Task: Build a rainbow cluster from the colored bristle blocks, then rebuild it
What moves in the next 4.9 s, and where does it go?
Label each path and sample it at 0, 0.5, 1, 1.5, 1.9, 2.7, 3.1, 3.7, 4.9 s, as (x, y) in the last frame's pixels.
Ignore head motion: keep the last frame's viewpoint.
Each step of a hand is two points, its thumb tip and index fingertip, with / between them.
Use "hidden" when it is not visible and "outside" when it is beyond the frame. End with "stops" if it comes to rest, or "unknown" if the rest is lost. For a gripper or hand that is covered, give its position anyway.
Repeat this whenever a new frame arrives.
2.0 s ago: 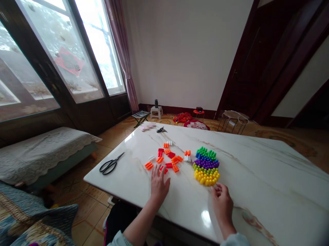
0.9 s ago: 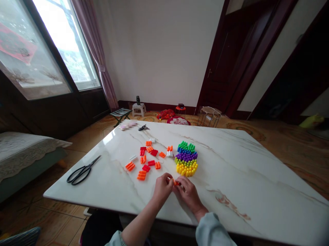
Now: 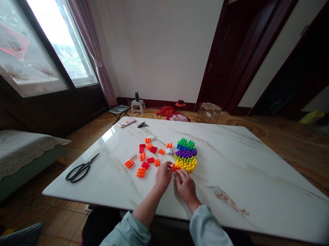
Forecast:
orange bristle block: (141, 172) (141, 172) (168, 177) (182, 172) (181, 176) (181, 171) stops
orange bristle block: (130, 163) (130, 163) (130, 163) (130, 163) (130, 163) (130, 163) (130, 163) (130, 164) (193, 174)
left hand: (171, 169)/(172, 164) (149, 175)/(152, 169) (166, 173)/(169, 175) (173, 177)/(174, 174) (172, 179)/(175, 178) (171, 181)/(175, 179) (171, 181)/(176, 179) (133, 165)/(132, 160) (173, 183)/(176, 183)
right hand: (177, 175)/(175, 171) (177, 177)/(174, 176) (172, 179)/(172, 172) (183, 173)/(184, 172) (184, 175)/(183, 176) (181, 181)/(179, 176) (180, 179)/(179, 175) (178, 180)/(177, 179) (197, 177)/(196, 171)

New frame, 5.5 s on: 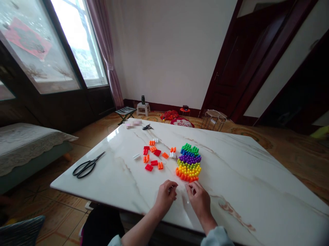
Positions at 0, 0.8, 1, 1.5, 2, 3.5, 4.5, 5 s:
orange bristle block: (147, 159) (144, 166) (149, 174) (174, 186) (206, 179) (199, 177) stops
red bristle block: (149, 167) (148, 176) (147, 178) (172, 190) hidden (176, 185) (148, 169) (148, 169)
left hand: (175, 188)/(178, 188) (146, 171)/(150, 169) (152, 175)/(155, 175) (172, 187)/(175, 180) (172, 181)/(171, 176) (173, 183)/(174, 183) (149, 151)/(155, 141) (152, 155)/(156, 149)
right hand: (186, 184)/(187, 189) (174, 190)/(175, 194) (173, 188)/(172, 187) (178, 190)/(172, 186) (205, 181)/(208, 177) (174, 185)/(174, 187) (168, 183)/(168, 184) (168, 183)/(168, 184)

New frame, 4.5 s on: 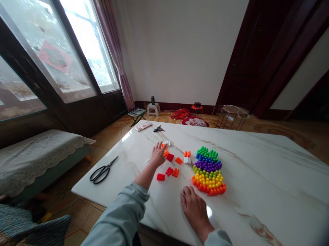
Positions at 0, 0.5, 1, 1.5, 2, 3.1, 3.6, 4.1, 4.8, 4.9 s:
orange bristle block: (163, 146) (163, 146) (163, 146) (163, 146) hidden hidden hidden (177, 176) (184, 189) (184, 188)
orange bristle block: (166, 153) (166, 153) (169, 160) (164, 156) hidden (168, 159) (171, 171) (175, 188) (181, 201) (181, 201)
orange bristle block: (179, 161) (179, 161) (179, 161) (179, 161) (179, 161) (183, 153) (184, 147) stops
red bristle block: (170, 157) (170, 162) (173, 166) stops
white bristle block: (168, 143) (167, 147) (167, 150) (172, 152) (172, 152) (172, 157) (186, 150) (196, 147) stops
left hand: (161, 157)/(167, 145) (165, 161)/(168, 153) (168, 165)/(170, 157) (165, 161)/(166, 153) (176, 153)/(169, 152) (169, 161)/(169, 159) (170, 161)/(170, 162) (174, 177)/(178, 173) (177, 200)/(181, 178) (177, 198)/(180, 176)
right hand: (184, 195)/(184, 196) (185, 195)/(184, 196) (185, 194)/(184, 195) (185, 194)/(184, 195) (186, 195)/(184, 196) (185, 194)/(184, 195) (185, 195)/(184, 195) (185, 195)/(184, 194) (187, 192)/(185, 189) (186, 193)/(186, 191)

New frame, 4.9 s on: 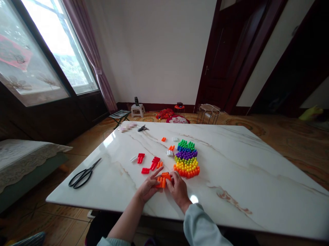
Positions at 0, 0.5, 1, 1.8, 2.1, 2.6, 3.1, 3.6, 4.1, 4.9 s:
orange bristle block: (166, 176) (171, 175) (190, 174) (199, 165) stops
orange bristle block: (161, 182) (161, 178) (161, 179) (161, 178) (163, 181) (170, 180) (186, 177) (210, 168) (202, 173) (202, 171)
left hand: (160, 184)/(163, 166) (159, 175)/(161, 167) (160, 175)/(161, 167) (159, 174)/(162, 167) (159, 177)/(163, 168) (163, 181)/(167, 173) (161, 176)/(165, 170) (161, 176)/(165, 170) (160, 175)/(165, 169) (154, 173)/(154, 173)
right hand: (168, 178)/(168, 177) (174, 179)/(172, 177) (195, 175)/(193, 172) (208, 164)/(205, 164) (169, 185)/(168, 173) (170, 181)/(169, 178) (185, 179)/(186, 177) (208, 170)/(208, 166) (204, 169)/(204, 166) (173, 185)/(171, 186)

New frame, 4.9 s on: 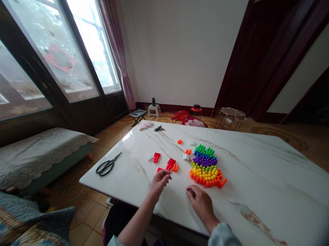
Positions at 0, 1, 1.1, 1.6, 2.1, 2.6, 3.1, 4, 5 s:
orange bristle block: (175, 167) (179, 174) (185, 181) (198, 188) (220, 188) stops
orange bristle block: (180, 141) (180, 141) (180, 141) (180, 141) (180, 141) (180, 141) (180, 141) (182, 139) (180, 175)
orange bristle block: (188, 152) (188, 152) (188, 152) (188, 152) (188, 152) (188, 152) (188, 152) hidden (173, 177)
left hand: (171, 175)/(170, 175) (178, 175)/(179, 172) (185, 181)/(184, 179) (188, 189)/(190, 184) (187, 188)/(189, 188) (187, 188)/(189, 188) (182, 159)/(183, 154) (180, 141)/(182, 139) (178, 171)/(179, 171)
right hand: (189, 191)/(187, 192) (189, 191)/(187, 187) (190, 189)/(191, 181) (198, 189)/(197, 186) (222, 190)/(223, 187) (209, 192)/(208, 195) (180, 187)/(180, 186) (180, 190)/(178, 186) (182, 182)/(182, 181)

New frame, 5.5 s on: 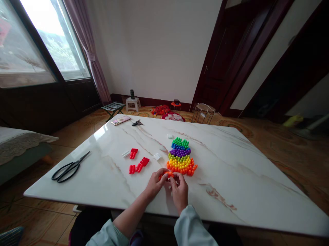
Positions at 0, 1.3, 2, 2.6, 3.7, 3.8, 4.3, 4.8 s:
orange bristle block: (169, 175) hidden (174, 181) (187, 172) (195, 158) stops
left hand: (168, 174)/(170, 174) (169, 178)/(173, 174) (169, 183)/(172, 180) (169, 180)/(170, 179) (167, 177)/(169, 178) (167, 177)/(169, 178) (167, 177)/(169, 179) (161, 170)/(159, 162)
right hand: (173, 176)/(172, 176) (165, 180)/(163, 174) (175, 184)/(172, 173) (186, 173)/(188, 168) (195, 159)/(194, 155) (195, 159)/(194, 155) (175, 161)/(174, 160) (168, 166)/(165, 165)

